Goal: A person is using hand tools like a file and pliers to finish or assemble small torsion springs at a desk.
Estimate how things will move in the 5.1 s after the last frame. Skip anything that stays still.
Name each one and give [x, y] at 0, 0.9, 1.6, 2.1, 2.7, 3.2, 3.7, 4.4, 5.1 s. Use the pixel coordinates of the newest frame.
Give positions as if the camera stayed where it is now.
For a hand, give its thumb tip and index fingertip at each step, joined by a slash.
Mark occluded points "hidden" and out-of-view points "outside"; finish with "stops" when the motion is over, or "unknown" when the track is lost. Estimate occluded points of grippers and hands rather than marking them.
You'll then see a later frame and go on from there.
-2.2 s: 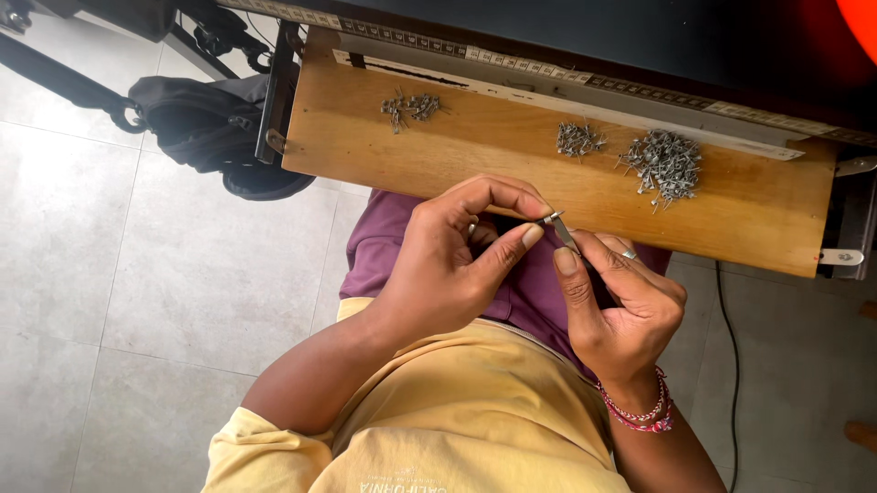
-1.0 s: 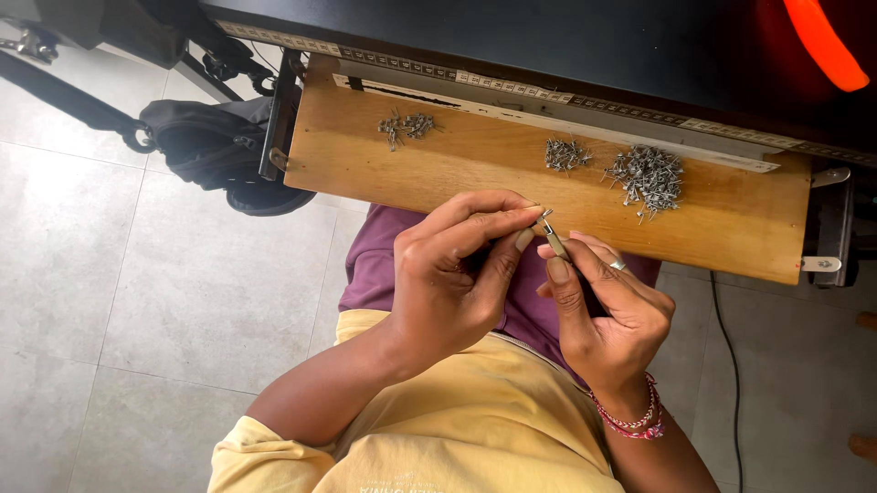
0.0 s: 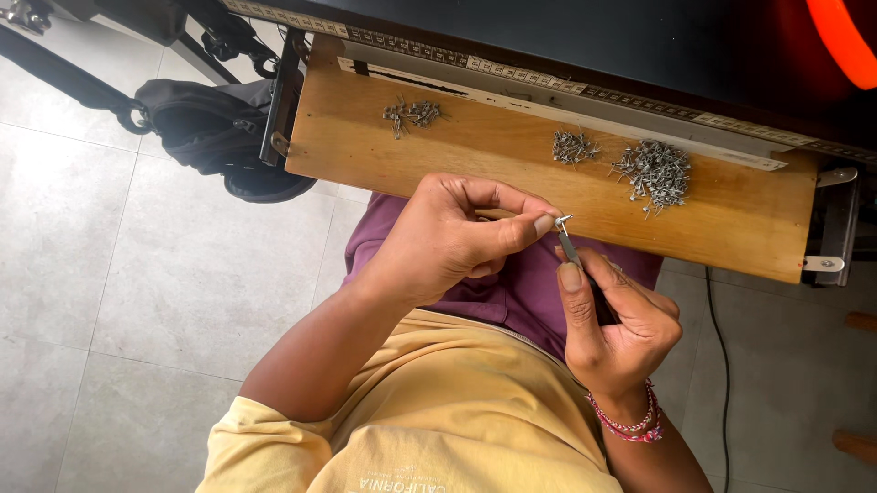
black-handled flat-nose pliers: [577, 266] [587, 252] [585, 256] [745, 218] [751, 225] stops
orange-handled snips: [836, 30] [836, 30] [836, 30] [836, 30] outside [622, 273] [623, 275] [616, 276] outside
thin black rod tool: [510, 225] [504, 228] [510, 230] [541, 185] [529, 167] [582, 187] [591, 192] [597, 198] [518, 222]
small metal torsion spring: [560, 220] [561, 202] [569, 202] [553, 175] [535, 153] [592, 170] [601, 179] [607, 183] [571, 226]
left hand: [547, 223]/[553, 223] [535, 219]/[551, 207] [543, 216]/[556, 205] [534, 200]/[533, 195] [527, 185]/[524, 179] [573, 206]/[570, 203] [582, 215]/[575, 206] [584, 217]/[581, 217] [546, 235]/[559, 225]
right hand: [571, 268]/[568, 253] [577, 249]/[571, 234] [574, 253]/[577, 232] [726, 211]/[747, 203] outside [626, 284]/[576, 244] [620, 283]/[574, 293] [612, 284]/[579, 307] outside

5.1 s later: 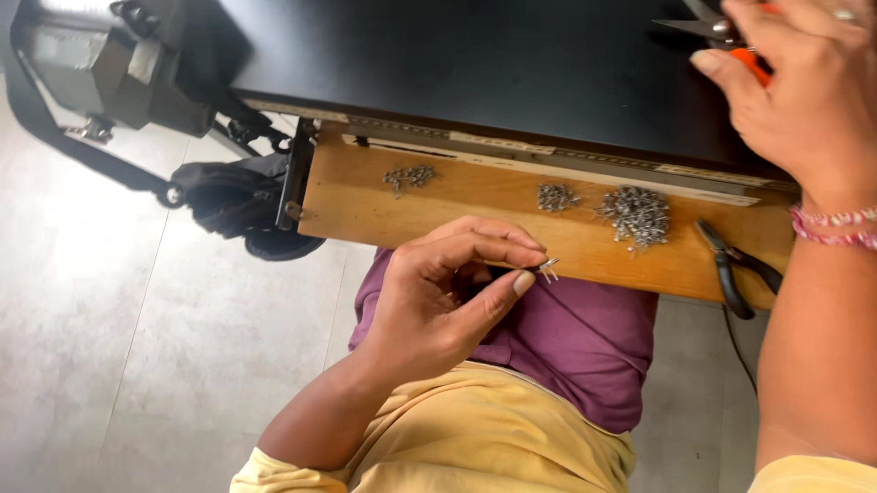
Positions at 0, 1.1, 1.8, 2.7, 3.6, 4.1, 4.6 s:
black-handled flat-nose pliers: [725, 257] [622, 231] [570, 206] [576, 203] [594, 208] [595, 193] [629, 209]
orange-handled snips: [740, 41] [768, 77] stops
thin black rod tool: [502, 266] hidden hidden [428, 251] [433, 251] [438, 250] [440, 257]
left hand: [527, 276]/[537, 266] [372, 229]/[404, 167] [388, 226]/[401, 208] [446, 238]/[462, 214] [451, 243]/[467, 218] [456, 246]/[468, 223] [459, 249]/[470, 238]
right hand: [704, 51]/[719, 2] [605, 221]/[616, 215] [567, 201]/[564, 198] [569, 201]/[571, 189] [578, 210]/[577, 199] [579, 192]/[579, 181] [598, 203]/[606, 192]

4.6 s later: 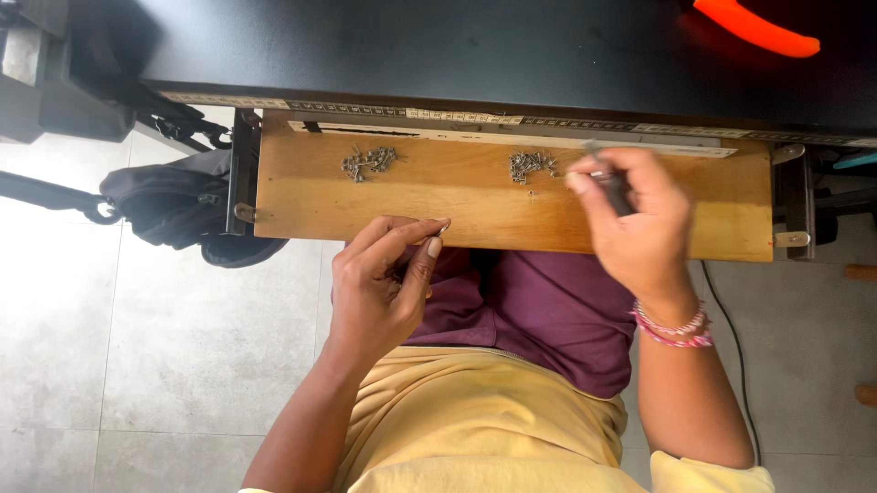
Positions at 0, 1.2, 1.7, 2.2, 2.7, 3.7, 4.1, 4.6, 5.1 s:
black-handled flat-nose pliers: [607, 179] [592, 258] [548, 280] [570, 268] [590, 236] [618, 241] [613, 251] [614, 263] [590, 263]
thin black rod tool: [411, 252] [489, 282] [466, 272] [479, 257] [468, 266] [486, 274] stops
small metal torsion spring: hidden [537, 266] [504, 245] [515, 241] [532, 250] [544, 240] [541, 251] [549, 260] [537, 267]
left hand: [430, 241]/[441, 228] [529, 273]/[509, 262] [491, 257]/[496, 248] [501, 263]/[509, 239] [496, 253]/[500, 242] [518, 267]/[517, 257] [522, 273]/[521, 264] [522, 279]/[524, 271] [521, 277]/[523, 273]
right hand: [574, 176]/[581, 163] [543, 267]/[571, 257] [532, 292]/[536, 255] [520, 263]/[553, 248] [552, 251]/[569, 235] [558, 252]/[595, 238] [545, 261]/[590, 245] [544, 268]/[593, 253] [537, 276]/[572, 255]

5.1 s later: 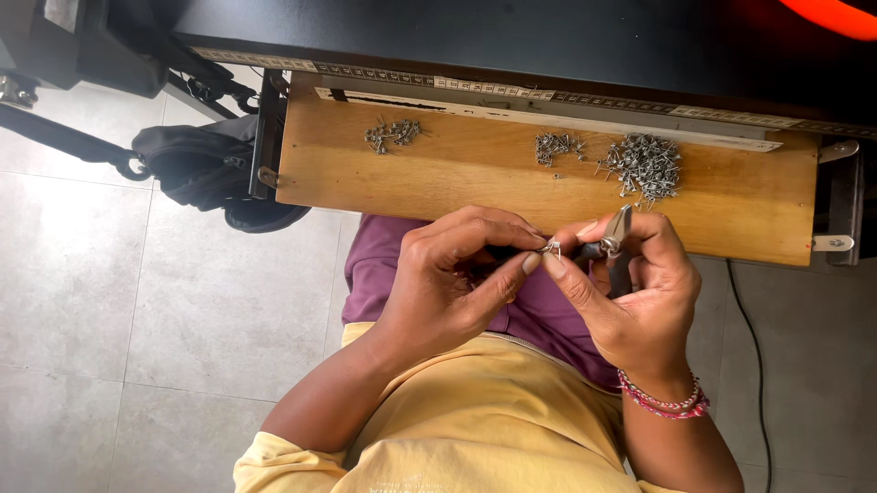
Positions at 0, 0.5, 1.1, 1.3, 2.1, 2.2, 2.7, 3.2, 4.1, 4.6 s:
black-handled flat-nose pliers: [610, 248] [592, 249] [542, 255] [534, 252] [539, 254] [534, 256] [539, 254] [543, 251] stops
thin black rod tool: [503, 253] [483, 260] [474, 225] [485, 231] hidden hidden hidden hidden [487, 237] [456, 229]
small metal torsion spring: [554, 248] [533, 255] [502, 208] [511, 213] [508, 208] [507, 214] [511, 212] [513, 206] [529, 226] [499, 219]
left hand: [536, 255]/[538, 251] [520, 270]/[522, 250] [489, 232]/[496, 204] [495, 238]/[503, 213] [477, 240]/[497, 209] [470, 241]/[497, 211] [474, 243]/[500, 209] [488, 229]/[500, 207] [513, 240]/[519, 222] [485, 238]/[491, 222]
right hand: [553, 258]/[592, 239] [545, 274]/[568, 246] [530, 259]/[529, 233] [525, 256]/[522, 236] [526, 256]/[529, 239] [527, 257]/[529, 234] [529, 254]/[532, 233] [532, 251]/[531, 238] [537, 256]/[546, 237] [538, 258]/[542, 237]

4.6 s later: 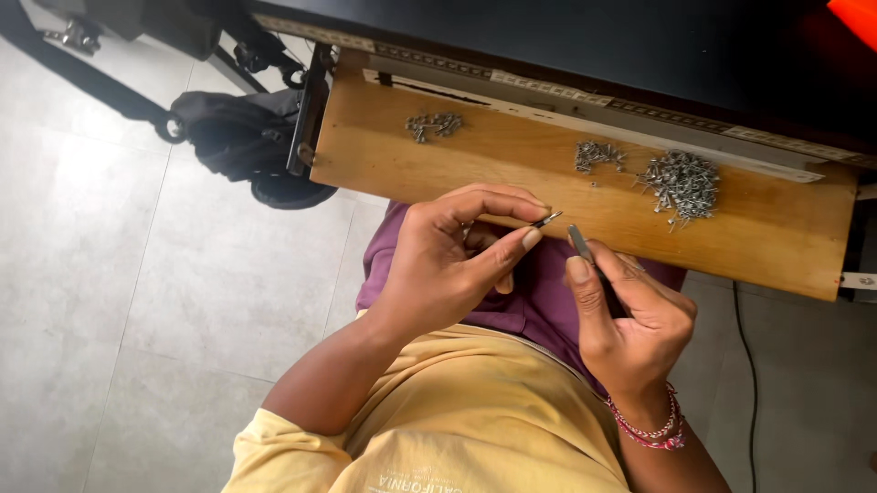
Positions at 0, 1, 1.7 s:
thin black rod tool: [506, 223] [519, 246] [496, 248]

